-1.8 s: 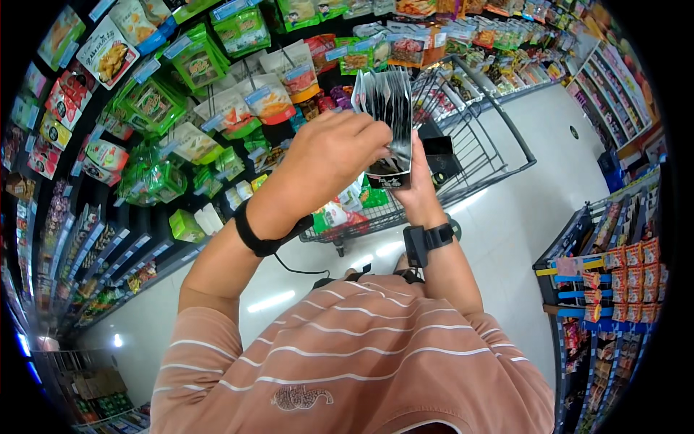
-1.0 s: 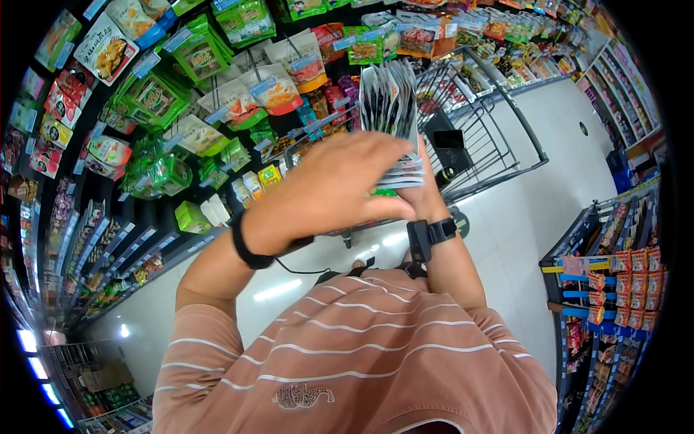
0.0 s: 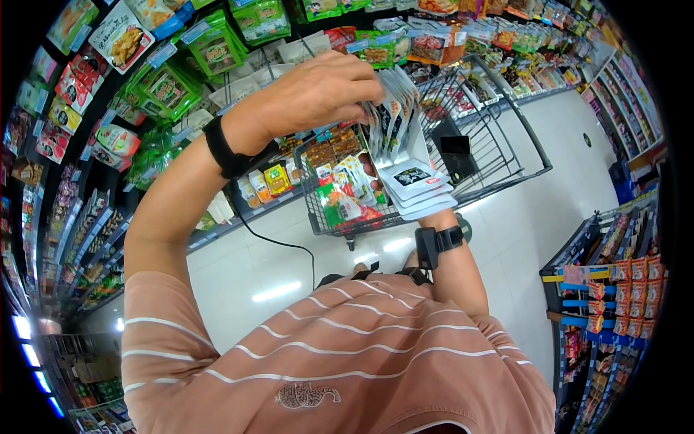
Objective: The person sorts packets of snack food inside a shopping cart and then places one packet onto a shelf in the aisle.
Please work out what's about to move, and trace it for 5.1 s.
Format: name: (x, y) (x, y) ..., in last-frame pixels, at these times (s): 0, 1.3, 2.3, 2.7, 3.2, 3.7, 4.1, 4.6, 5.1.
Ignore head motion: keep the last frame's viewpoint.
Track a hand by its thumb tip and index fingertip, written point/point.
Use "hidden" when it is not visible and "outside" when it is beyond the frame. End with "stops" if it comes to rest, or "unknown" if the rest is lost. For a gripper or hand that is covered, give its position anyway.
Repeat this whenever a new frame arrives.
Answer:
black display box of seaweed snack packets: (402, 143) (390, 172) (385, 153) (385, 144) (379, 134) (388, 141) (381, 137) (380, 135) (373, 136)
left hand: (359, 115)/(371, 97) (355, 138)/(389, 109) (382, 122)/(384, 84) (376, 129)/(372, 76) (374, 128)/(357, 71) (389, 130)/(388, 72) (366, 125)/(370, 94) (401, 115)/(347, 69) (374, 83)/(345, 71)
right hand: (410, 145)/(384, 143) (403, 141)/(375, 140) (408, 133)/(380, 132) (404, 138)/(384, 130) (408, 135)/(380, 133) (409, 136)/(385, 132) (409, 136)/(383, 132) (410, 133)/(388, 127) (402, 140)/(387, 138)

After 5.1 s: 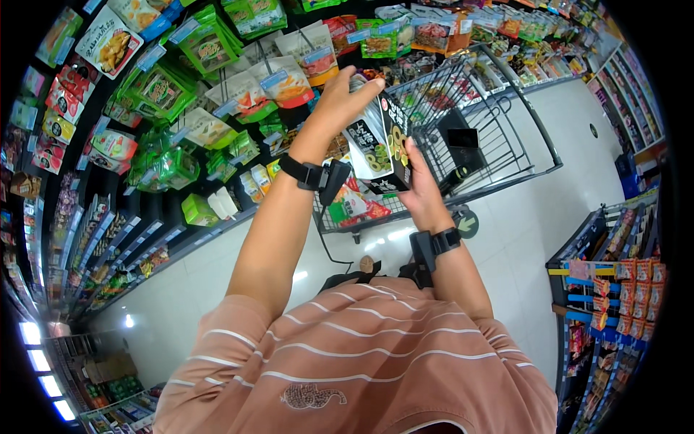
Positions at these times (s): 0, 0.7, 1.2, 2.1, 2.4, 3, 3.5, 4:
black display box of seaweed snack packets: (378, 135) (391, 141) (390, 140) (386, 154) (384, 157) (401, 130) (389, 130) (387, 127)
left hand: (379, 78)/(347, 64) (412, 105)/(379, 79) (397, 143)/(380, 81) (383, 148)/(375, 99) (376, 155)/(370, 105) (392, 187)/(424, 118) (378, 168)/(394, 95) (383, 144)/(376, 64)
right hand: (409, 138)/(393, 135) (421, 141)/(402, 136) (411, 143)/(395, 135) (411, 146)/(390, 142) (409, 147)/(386, 147) (442, 123)/(412, 116) (425, 122)/(395, 116) (414, 134)/(390, 126)

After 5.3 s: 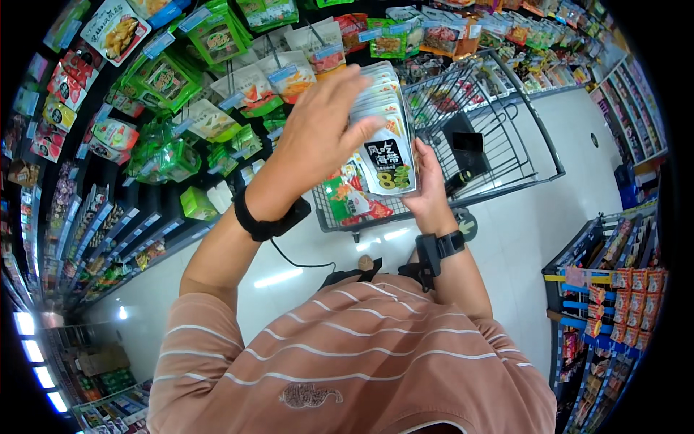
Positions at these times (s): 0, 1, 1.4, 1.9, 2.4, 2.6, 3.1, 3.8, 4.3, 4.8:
black display box of seaweed snack packets: (385, 130) (381, 146) (379, 149) (378, 150) (378, 151) (379, 151) (381, 147) (399, 139) (431, 142) (432, 151)
left hand: (377, 120)/(364, 76) (374, 89)/(345, 69) (366, 83)/(344, 68) (345, 76)/(346, 80) (345, 83)/(338, 91) (345, 83)/(342, 91) (373, 161)/(371, 145) (395, 146)/(394, 131) (429, 130)/(423, 129) (434, 144)/(423, 140)
right hand: (419, 140)/(398, 130) (412, 158)/(402, 138) (417, 150)/(399, 146) (425, 164)/(405, 154) (412, 155)/(393, 154) (412, 157)/(395, 155) (424, 155)/(401, 147) (431, 138)/(408, 136) (454, 141)/(434, 141) (452, 144)/(432, 146)

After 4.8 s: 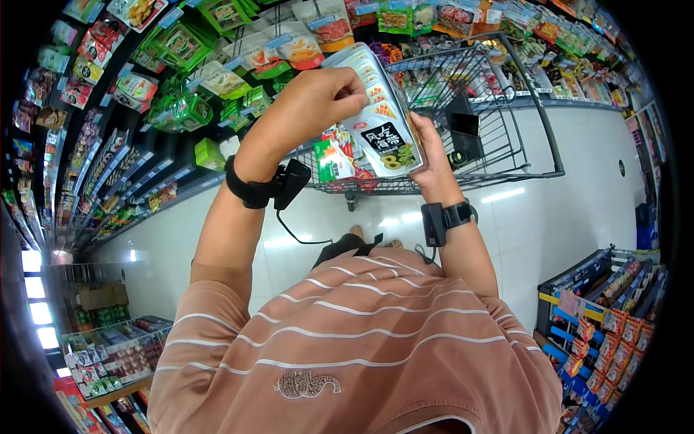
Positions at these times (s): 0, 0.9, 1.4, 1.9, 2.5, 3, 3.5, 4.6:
black display box of seaweed snack packets: (378, 111) (373, 111) (362, 116) (284, 126) (182, 182) (176, 157) (193, 116) (223, 137)
left hand: (361, 98)/(354, 96) (364, 113)/(361, 98) (343, 115)/(322, 88) (279, 115)/(260, 104) (214, 184)/(215, 176) (219, 168)/(218, 169) (235, 154)/(230, 160) (247, 159)/(241, 163)
right hand: (413, 110)/(393, 111) (404, 115)/(383, 117) (398, 118)/(373, 118) (331, 120)/(309, 125) (245, 163)/(234, 167) (240, 158)/(234, 162) (249, 149)/(245, 149) (271, 186)/(273, 188)

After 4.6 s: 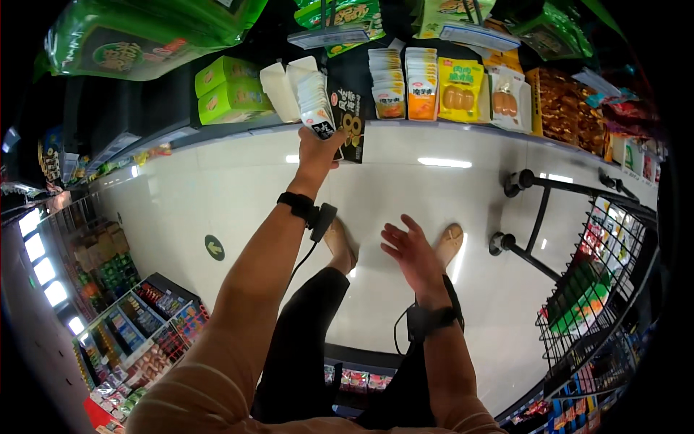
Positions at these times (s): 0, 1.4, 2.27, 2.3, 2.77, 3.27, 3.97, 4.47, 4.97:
black display box of seaweed snack packets: (331, 115) (351, 74) (357, 83) (356, 83) (350, 80) (354, 84) stops
left hand: (346, 128)/(322, 126) (367, 91)/(338, 86) (380, 112)/(342, 102) (382, 115)/(344, 105) (362, 110)/(344, 102) (345, 111)/(344, 107) (313, 248)/(306, 247) (401, 304)/(400, 285) (440, 365)/(440, 337)
right hand: (414, 228)/(402, 215) (398, 221)/(386, 208) (393, 221)/(380, 209) (393, 221)/(380, 210) (392, 220)/(377, 208) (391, 223)/(379, 210) (418, 250)/(404, 239) (548, 368)/(542, 350) (530, 430)/(529, 418)

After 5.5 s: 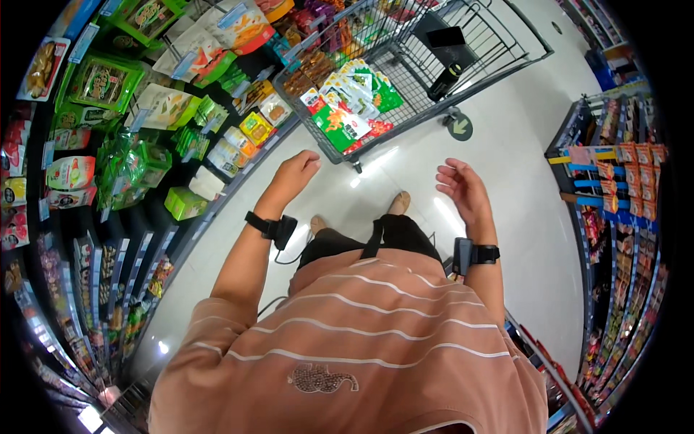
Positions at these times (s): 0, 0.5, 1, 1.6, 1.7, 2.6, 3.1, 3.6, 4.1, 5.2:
green and white cardboard display box: (340, 127) (340, 127) (349, 130) (352, 125) (359, 111) (425, 76) stops
bunch of silver-white snack packets: (354, 92) (354, 92) (354, 92) (354, 92) (354, 92) (354, 92) (357, 100) (337, 108) (340, 110) (333, 104)
left hand: (317, 161)/(316, 155) (346, 136)/(340, 132) (346, 120)/(348, 110) (340, 120)/(342, 119) (344, 107)/(344, 106) (418, 80)/(418, 78) (357, 88)/(361, 79) (348, 106)/(353, 104) (352, 114)/(350, 110) (366, 87)/(344, 86)
right hand: (462, 163)/(448, 159) (489, 131)/(475, 131) (472, 92)/(459, 95) (437, 77)/(427, 82) (431, 77)/(422, 81) (438, 80)/(438, 76) stops

